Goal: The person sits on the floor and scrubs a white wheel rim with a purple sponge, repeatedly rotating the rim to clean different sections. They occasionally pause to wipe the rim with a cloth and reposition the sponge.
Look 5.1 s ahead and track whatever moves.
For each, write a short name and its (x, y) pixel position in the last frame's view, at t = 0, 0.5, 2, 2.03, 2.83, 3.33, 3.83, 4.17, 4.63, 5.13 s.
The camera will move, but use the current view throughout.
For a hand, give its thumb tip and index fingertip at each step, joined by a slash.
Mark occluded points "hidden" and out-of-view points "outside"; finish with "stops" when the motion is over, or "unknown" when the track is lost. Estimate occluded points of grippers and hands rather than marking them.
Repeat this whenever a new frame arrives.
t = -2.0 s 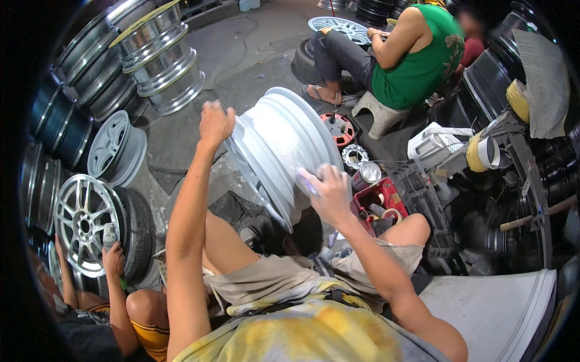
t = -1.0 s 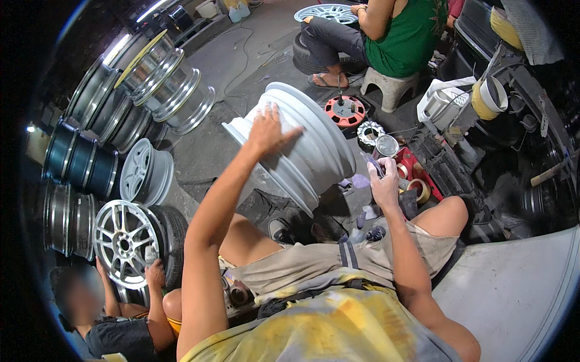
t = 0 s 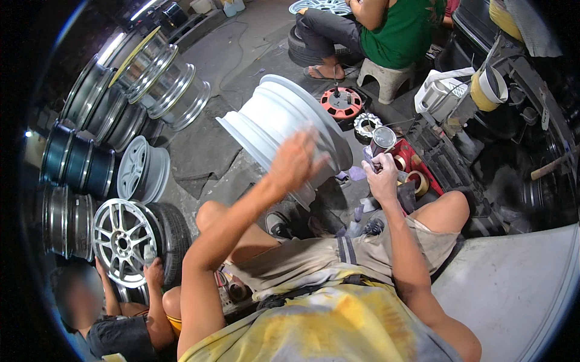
purple sanding sponge: (372, 163) (371, 159) (299, 124) (294, 121) (297, 133) (297, 142) (292, 138) (297, 142) (293, 132) (289, 151)
left hand: (324, 158)/(313, 132) (322, 158)/(304, 127) (289, 70)/(283, 82) (290, 70)/(283, 81) (292, 72)/(287, 84) stops
right hand: (364, 163)/(373, 164) (365, 160)/(368, 151) (297, 131)/(292, 122) (297, 131)/(292, 122) (292, 133)/(288, 123) (299, 144)/(290, 130) (296, 148)/(289, 132) (298, 150)/(292, 136) (297, 143)/(291, 127) (296, 154)/(285, 143)

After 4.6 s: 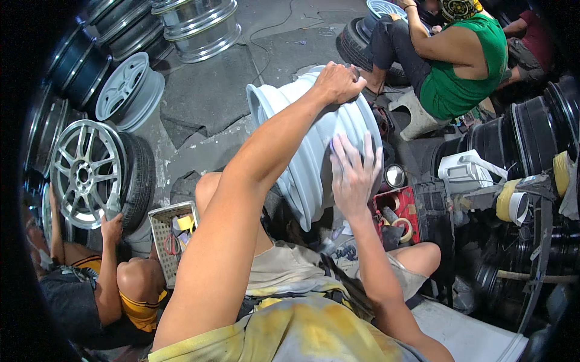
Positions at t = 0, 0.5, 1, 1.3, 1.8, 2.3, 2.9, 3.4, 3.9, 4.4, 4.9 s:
white wheel rim: (316, 143) (316, 142) (317, 144) (318, 145) (316, 147) (313, 144) (313, 145) (310, 133) stops
purple sanding sponge: (336, 145) (324, 164) (324, 137) (328, 136) (328, 155) (325, 150) (332, 125) (381, 183) (365, 184) (351, 149) (345, 142)
left hand: (363, 80)/(348, 85) (363, 80)/(347, 83) (363, 82)/(346, 85) (363, 82)/(346, 86) (364, 85)/(346, 90) (361, 78)/(341, 82) (363, 79)/(343, 85) (327, 108)/(310, 85) (335, 156)/(323, 113) (341, 193)/(325, 153) (266, 85)/(266, 96)
right hand: (334, 159)/(337, 139) (329, 171)/(324, 153) (325, 153)/(323, 131) (329, 157)/(326, 138) (328, 172)/(327, 154) (326, 162)/(327, 142) (332, 145)/(334, 125) (376, 189)/(383, 173) (360, 184)/(367, 171) (342, 152)/(347, 139) (337, 146)/(341, 136)

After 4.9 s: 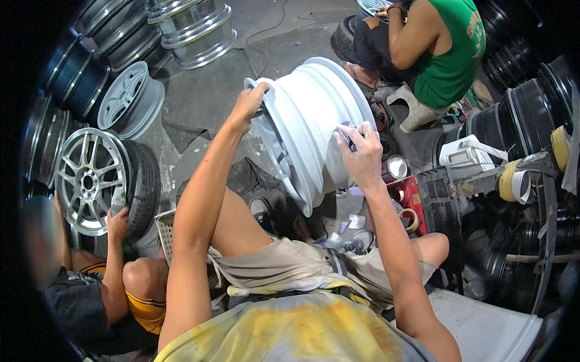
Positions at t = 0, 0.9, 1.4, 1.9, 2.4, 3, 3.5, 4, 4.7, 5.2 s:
white wheel rim: (311, 132) (318, 134) (317, 134) (320, 136) stops
purple sanding sponge: (346, 133) (343, 116) (340, 130) (333, 122) (336, 139) (342, 140) (332, 138) (341, 158) (338, 147) (335, 134)
left hand: (267, 84)/(268, 95) (258, 91)/(272, 92) (261, 93)/(268, 93) (265, 96)/(272, 95) (264, 95)/(271, 96) (265, 95)/(270, 96) (265, 93)/(272, 95) (265, 95)/(269, 96) stops
right hand: (338, 138)/(341, 128) (336, 118)/(338, 112) (335, 129)/(337, 125) (329, 129)/(328, 119) (331, 144)/(329, 134) (337, 145)/(335, 139) (327, 146)/(326, 134) (334, 155)/(340, 153) (334, 148)/(341, 147) (331, 135)/(338, 134)

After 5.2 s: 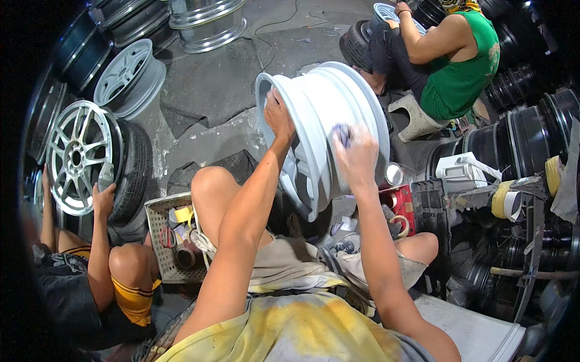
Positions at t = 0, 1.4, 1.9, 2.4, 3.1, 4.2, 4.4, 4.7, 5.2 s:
purple sanding sponge: (343, 135) (336, 119) (354, 143) (354, 119) (351, 110) (335, 229) (328, 231) (314, 238) (336, 217)
left hand: (276, 89)/(281, 91) (273, 87)/(279, 89) (273, 86)/(279, 88) (276, 85)/(280, 87) (275, 85)/(275, 84) (308, 60)/(304, 55) (309, 58)/(301, 56) (306, 52)/(297, 57) (304, 50)/(296, 55)
right hand: (339, 135)/(346, 135) (334, 131)/(333, 118) (346, 148)/(349, 138) (347, 125)/(350, 116) (343, 120)/(344, 112) (333, 231)/(340, 226) (324, 234)/(328, 230) (310, 241)/(315, 236) (332, 210)/(339, 208)

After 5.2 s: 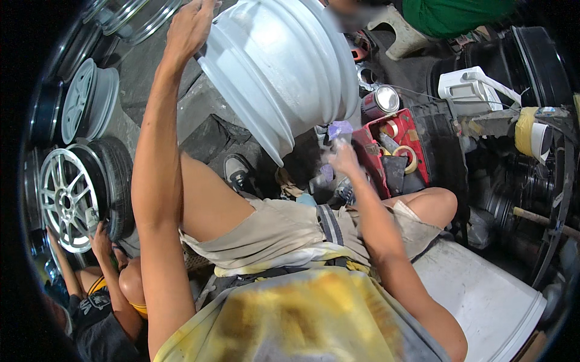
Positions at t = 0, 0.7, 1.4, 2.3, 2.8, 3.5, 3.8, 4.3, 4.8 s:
white wheel rim: (281, 72) (247, 84) (273, 67) stops
purple sanding sponge: (330, 157) (377, 126) (387, 119) (411, 97) (366, 81) (291, 58) (285, 54) (299, 50) (297, 50)
left hand: outside/(214, 0) (186, 6)/(188, 10) (280, 59)/(244, 17) (341, 162)/(349, 112) (312, 95)/(278, 44) outside/(184, 31) outside/(189, 32) outside/(204, 36) outside/(199, 35)
right hand: (324, 151)/(331, 146) (374, 130)/(376, 127) (390, 120)/(394, 116) (407, 93)/(409, 88) (359, 85)/(360, 66) (280, 53)/(281, 39) (282, 59)/(284, 45) (293, 61)/(291, 46) (294, 56)/(292, 41)

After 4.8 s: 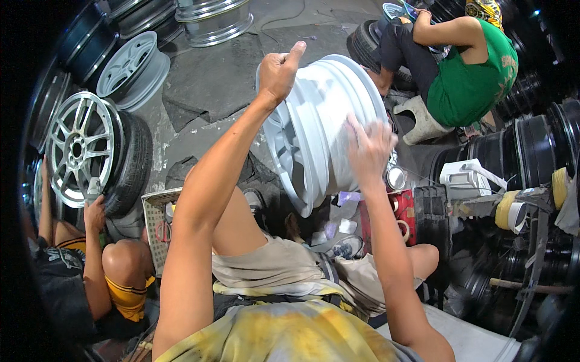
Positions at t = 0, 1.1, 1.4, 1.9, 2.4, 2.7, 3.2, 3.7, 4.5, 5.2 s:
purple sanding sponge: (354, 126) (345, 136) (346, 131) (342, 128) (358, 133) (354, 143) (335, 130) (338, 142) (341, 159) (333, 136)
right hand: (350, 130)/(353, 117) (340, 133)/(342, 121) (342, 133)/(344, 124) (339, 130)/(341, 119) (353, 138)/(353, 126) (349, 144)/(352, 132) (335, 146)/(338, 130) (333, 141)/(336, 127) (338, 157)/(340, 144) (333, 138)/(335, 126)

